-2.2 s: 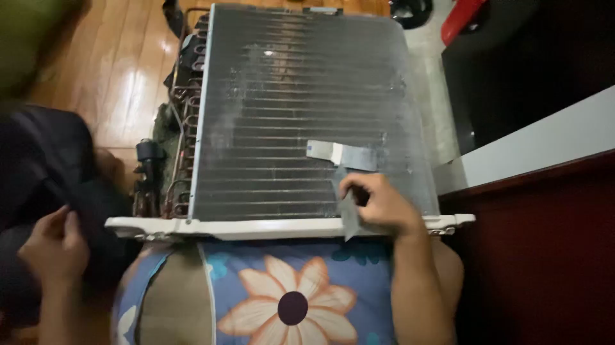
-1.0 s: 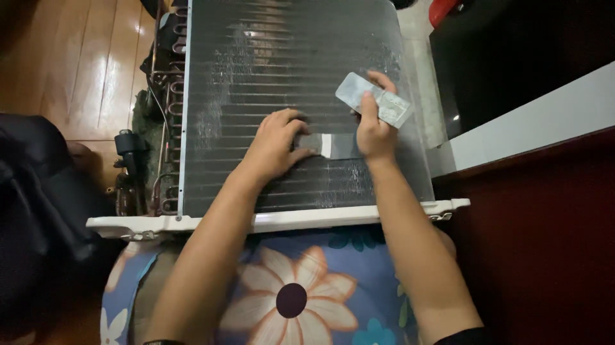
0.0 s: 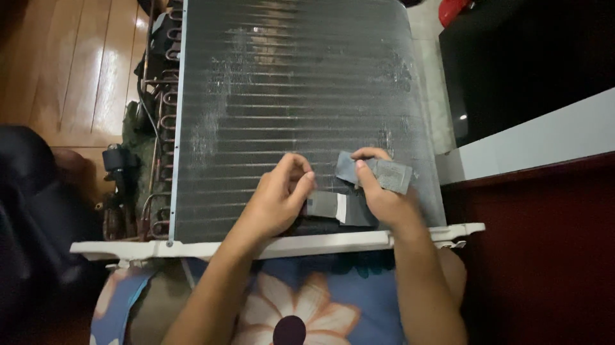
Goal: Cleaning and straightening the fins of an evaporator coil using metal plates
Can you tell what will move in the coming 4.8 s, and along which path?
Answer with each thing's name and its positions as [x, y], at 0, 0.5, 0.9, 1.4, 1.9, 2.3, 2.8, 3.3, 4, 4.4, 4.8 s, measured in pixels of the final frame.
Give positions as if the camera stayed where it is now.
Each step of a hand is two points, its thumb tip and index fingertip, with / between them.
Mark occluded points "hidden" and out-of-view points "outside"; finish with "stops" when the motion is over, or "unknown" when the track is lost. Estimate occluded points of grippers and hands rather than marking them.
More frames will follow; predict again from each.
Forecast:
dark gray bent metal plate with blue mark: [340, 208] [301, 177] [315, 170] [305, 151] [311, 168] stops
left hand: [311, 178]/[311, 175] [292, 156]/[286, 135] [323, 181]/[329, 174] [307, 160]/[317, 143] [315, 177]/[314, 155] [314, 179]/[312, 158] [318, 180]/[319, 164] stops
right hand: [361, 166]/[354, 159] [358, 163]/[349, 154] [346, 174]/[341, 150] [371, 152]/[356, 148] [361, 150]/[347, 154] [364, 150]/[349, 156] [360, 150]/[348, 157] [361, 152]/[346, 157] [363, 149]/[347, 154] [361, 153]/[346, 160] [362, 150]/[346, 161]

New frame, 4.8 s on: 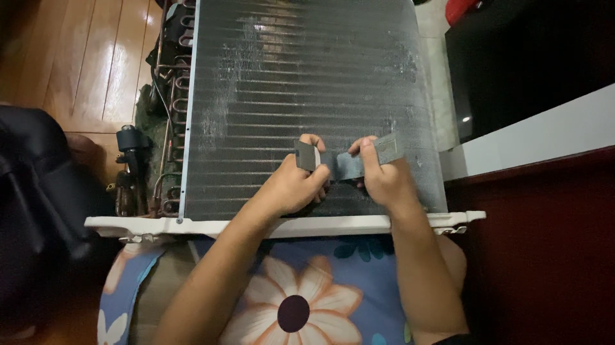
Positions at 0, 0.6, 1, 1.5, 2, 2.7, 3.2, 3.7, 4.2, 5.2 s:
right hand: [365, 141]/[349, 153] [374, 142]/[354, 152] [374, 139]/[354, 148] [367, 143]/[350, 154] [366, 143]/[350, 154] [361, 143]/[345, 152] [382, 137]/[363, 146] [359, 144]/[351, 152] [359, 143]/[350, 155] [370, 143]/[355, 152]

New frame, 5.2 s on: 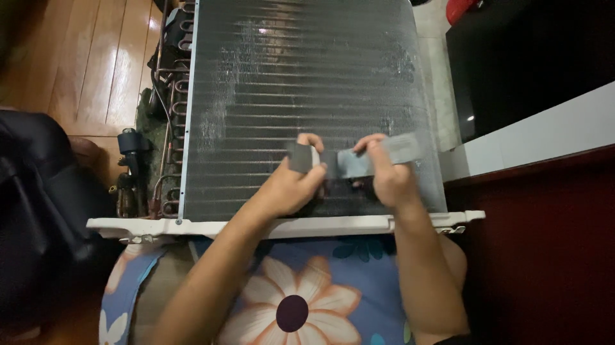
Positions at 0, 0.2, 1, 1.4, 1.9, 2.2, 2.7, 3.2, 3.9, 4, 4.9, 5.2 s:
light gray bent metal plate: [379, 156] [378, 156] [368, 161] [368, 162] [378, 156] [370, 160] stops
right hand: [369, 143]/[354, 152] [372, 146]/[358, 154] [358, 151]/[347, 159] [354, 155]/[342, 161] [370, 145]/[357, 152] [360, 152]/[350, 155] [356, 152]/[359, 157] [365, 142]/[362, 156] [369, 140]/[358, 150] [368, 142]/[357, 149] [373, 138]/[354, 145] [365, 142]/[349, 150]

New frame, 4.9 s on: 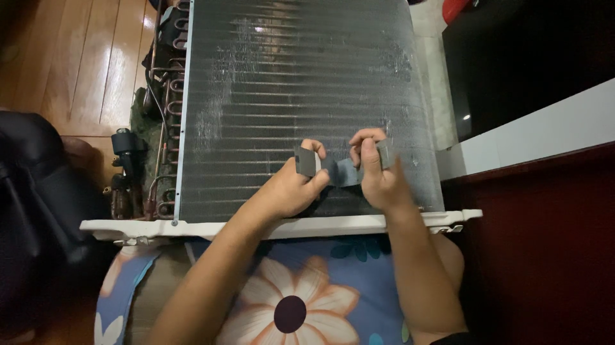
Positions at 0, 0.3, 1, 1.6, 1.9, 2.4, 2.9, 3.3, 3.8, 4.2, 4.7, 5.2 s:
light gray bent metal plate: [366, 164] [366, 163] [377, 160] [359, 164] [359, 164] [358, 164] [359, 163] [358, 163] [375, 155] [363, 162] stops
dark gray bent metal plate with blue mark: [316, 165] [319, 167] [300, 159] [307, 163] [308, 163] [308, 164] [309, 165] [308, 163] [296, 155] [303, 160] [298, 157] [299, 157]
left hand: [324, 175]/[324, 162] [328, 175]/[328, 162] [312, 163]/[310, 154] [318, 169]/[318, 159] [319, 168]/[317, 158] [319, 170]/[318, 160] [318, 171]/[317, 161] [318, 170]/[318, 159] [308, 158]/[307, 146] [315, 166]/[314, 155] [309, 161]/[308, 151] [310, 161]/[311, 151]
right hand: [370, 138]/[351, 145] [362, 141]/[347, 149] [382, 137]/[370, 138] [341, 157]/[340, 136] [346, 154]/[340, 132] [348, 151]/[339, 133] [350, 150]/[341, 132] [347, 151]/[336, 139] [370, 138]/[361, 124] [353, 150]/[343, 134] stops

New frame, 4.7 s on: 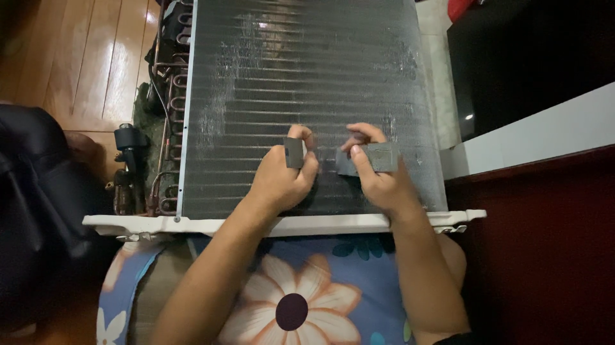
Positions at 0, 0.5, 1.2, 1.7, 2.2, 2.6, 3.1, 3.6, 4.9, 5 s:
light gray bent metal plate: [368, 159] [367, 158] [370, 156] [367, 147] [370, 145] [346, 129] [351, 119] [344, 123] [378, 154] [375, 155]
dark gray bent metal plate with blue mark: [301, 154] [301, 155] [301, 154] [298, 153] [288, 151] [282, 150] [284, 148] [289, 146] [304, 169] [304, 167]
left hand: [311, 158]/[310, 148] [312, 158]/[313, 149] [311, 160]/[311, 150] [307, 158]/[310, 147] [300, 152]/[297, 141] [293, 145]/[292, 139] [294, 144]/[293, 134] [296, 143]/[297, 132] [325, 171]/[315, 158] [321, 169]/[316, 157]
right hand: [354, 148]/[347, 131] [356, 145]/[349, 128] [355, 158]/[362, 135] [342, 159]/[349, 138] [345, 157]/[353, 141] [318, 132]/[331, 126] [336, 122]/[337, 118] [329, 130]/[333, 120] [364, 152]/[366, 149] [359, 158]/[361, 152]

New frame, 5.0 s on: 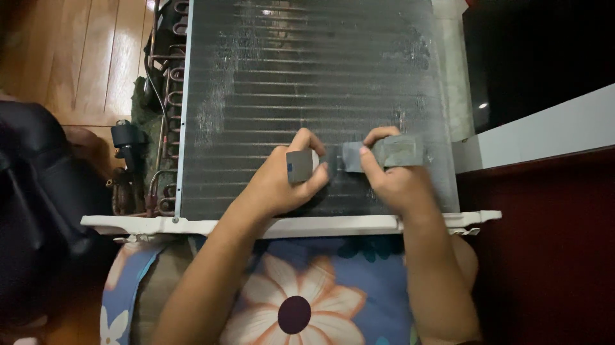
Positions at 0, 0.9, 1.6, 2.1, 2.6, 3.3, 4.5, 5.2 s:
light gray bent metal plate: [382, 153] [377, 155] [444, 145] [438, 145] [420, 123] [403, 139] [396, 131] [394, 132]
dark gray bent metal plate with blue mark: [308, 166] [313, 163] [329, 155] [352, 152] [347, 151] [343, 152] [347, 159] [345, 158]
left hand: [326, 169]/[320, 156] [333, 171]/[324, 152] [342, 158]/[348, 152] [372, 155]/[369, 146] [362, 154]/[356, 148] [355, 159]/[351, 146] [362, 162]/[354, 152] [359, 163]/[352, 152]
right hand: [366, 156]/[367, 150] [360, 155]/[360, 149] [417, 145]/[417, 129] [416, 168]/[414, 137] [395, 134]/[398, 118] [385, 151]/[389, 142] [411, 121]/[430, 149] [403, 145]/[387, 113]

